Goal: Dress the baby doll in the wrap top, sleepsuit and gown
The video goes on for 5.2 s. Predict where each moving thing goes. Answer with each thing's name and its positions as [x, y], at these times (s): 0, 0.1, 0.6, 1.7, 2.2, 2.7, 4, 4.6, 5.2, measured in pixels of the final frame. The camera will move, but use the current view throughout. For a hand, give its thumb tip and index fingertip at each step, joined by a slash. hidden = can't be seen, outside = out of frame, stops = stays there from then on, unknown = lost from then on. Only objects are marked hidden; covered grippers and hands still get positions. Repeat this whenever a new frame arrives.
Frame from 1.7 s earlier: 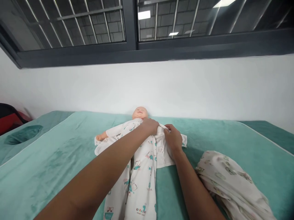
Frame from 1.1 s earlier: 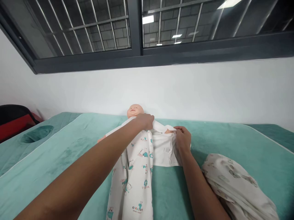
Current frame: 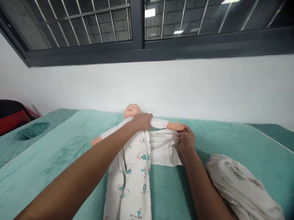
baby doll: [132, 128] [133, 130] [135, 128] [141, 129] stops
white baby pants with teal print: [130, 174] [130, 174] [130, 174] [124, 174] [125, 175] [127, 178] outside outside hidden
white baby top with teal print: [165, 147] [166, 148] [169, 152] stops
left hand: [150, 126]/[151, 123] [151, 127]/[152, 124] [156, 126]/[155, 122] [130, 137]/[124, 139] [122, 151]/[123, 145] [121, 140]/[116, 141] [115, 210]/[113, 192] outside/[118, 208] unknown
right hand: [180, 134]/[180, 126] [181, 132]/[182, 126] [178, 127]/[179, 123] [148, 137]/[152, 137] [149, 148]/[149, 145] [148, 145]/[150, 144] [137, 214]/[144, 189] outside/[142, 213] unknown

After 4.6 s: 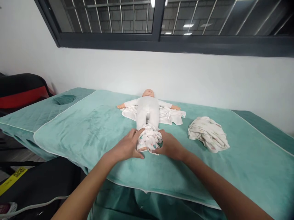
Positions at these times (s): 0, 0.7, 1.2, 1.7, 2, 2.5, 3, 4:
white baby pants with teal print: [149, 139] [157, 132] [164, 125] [176, 109] [144, 134] [125, 123] stops
left hand: [144, 154]/[145, 128] [147, 130]/[155, 119] [150, 103]/[148, 100] unknown
right hand: [153, 151]/[156, 135] [170, 129]/[162, 127] [181, 101]/[182, 101] [185, 17]/[180, 39] [150, 87]/[150, 91] [149, 99]/[152, 97] [149, 94]/[149, 96] unknown

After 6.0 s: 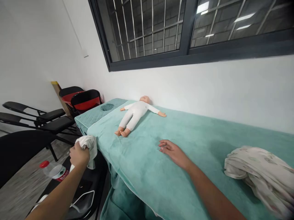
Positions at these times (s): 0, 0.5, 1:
right hand: [161, 148]/[159, 144] [159, 150]/[156, 150] [181, 158]/[176, 153]

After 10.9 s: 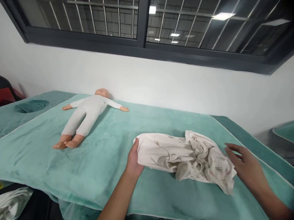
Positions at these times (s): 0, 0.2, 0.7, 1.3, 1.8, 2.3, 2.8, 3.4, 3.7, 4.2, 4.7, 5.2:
cream wrap top: [168, 153] [166, 151] [171, 149] [170, 147] [154, 146] [151, 152] [181, 170] [154, 133] [155, 145] [149, 140] [150, 133] [149, 134]
cream patterned baby pants: [211, 162] [196, 167] [240, 156] [239, 165] stops
left hand: [139, 139]/[148, 137] [136, 138]/[145, 136] [131, 140]/[138, 133] [135, 139]/[137, 131] [154, 150]/[143, 132] [147, 124]/[154, 121] [138, 109]/[142, 107] [102, 116]/[116, 103] [115, 113]/[118, 111] [141, 128]/[142, 128] [140, 123]/[140, 115] [139, 122]/[138, 118]
right hand: [224, 149]/[222, 145] [198, 170]/[194, 157] [259, 154]/[264, 156] [192, 159]/[185, 158] [158, 129]/[152, 129] [176, 133]/[178, 123] [198, 169]/[187, 160] [201, 124]/[190, 121] [195, 123]/[190, 122] [154, 131]/[154, 128] [162, 126]/[162, 116] [158, 124]/[160, 121]

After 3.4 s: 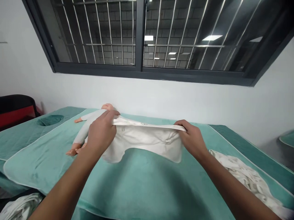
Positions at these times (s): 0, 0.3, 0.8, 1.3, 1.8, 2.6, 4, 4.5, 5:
cream wrap top: [145, 137] [149, 150] [147, 148] [148, 141] [147, 143] [146, 142] [151, 142] stops
left hand: [107, 125]/[118, 116] [117, 124]/[120, 122] [139, 137]/[141, 137] [139, 133]/[139, 125] [139, 131]/[138, 129] [139, 137]/[139, 132] [113, 130]/[112, 128] [109, 127]/[110, 122] [119, 130]/[120, 127]
right hand: [182, 131]/[175, 128] [184, 130]/[180, 131] [152, 140]/[152, 137] [159, 135]/[159, 126] [156, 134]/[158, 130] [148, 140]/[150, 134] [132, 135]/[130, 133] [132, 132]/[131, 130] [131, 132]/[132, 131]

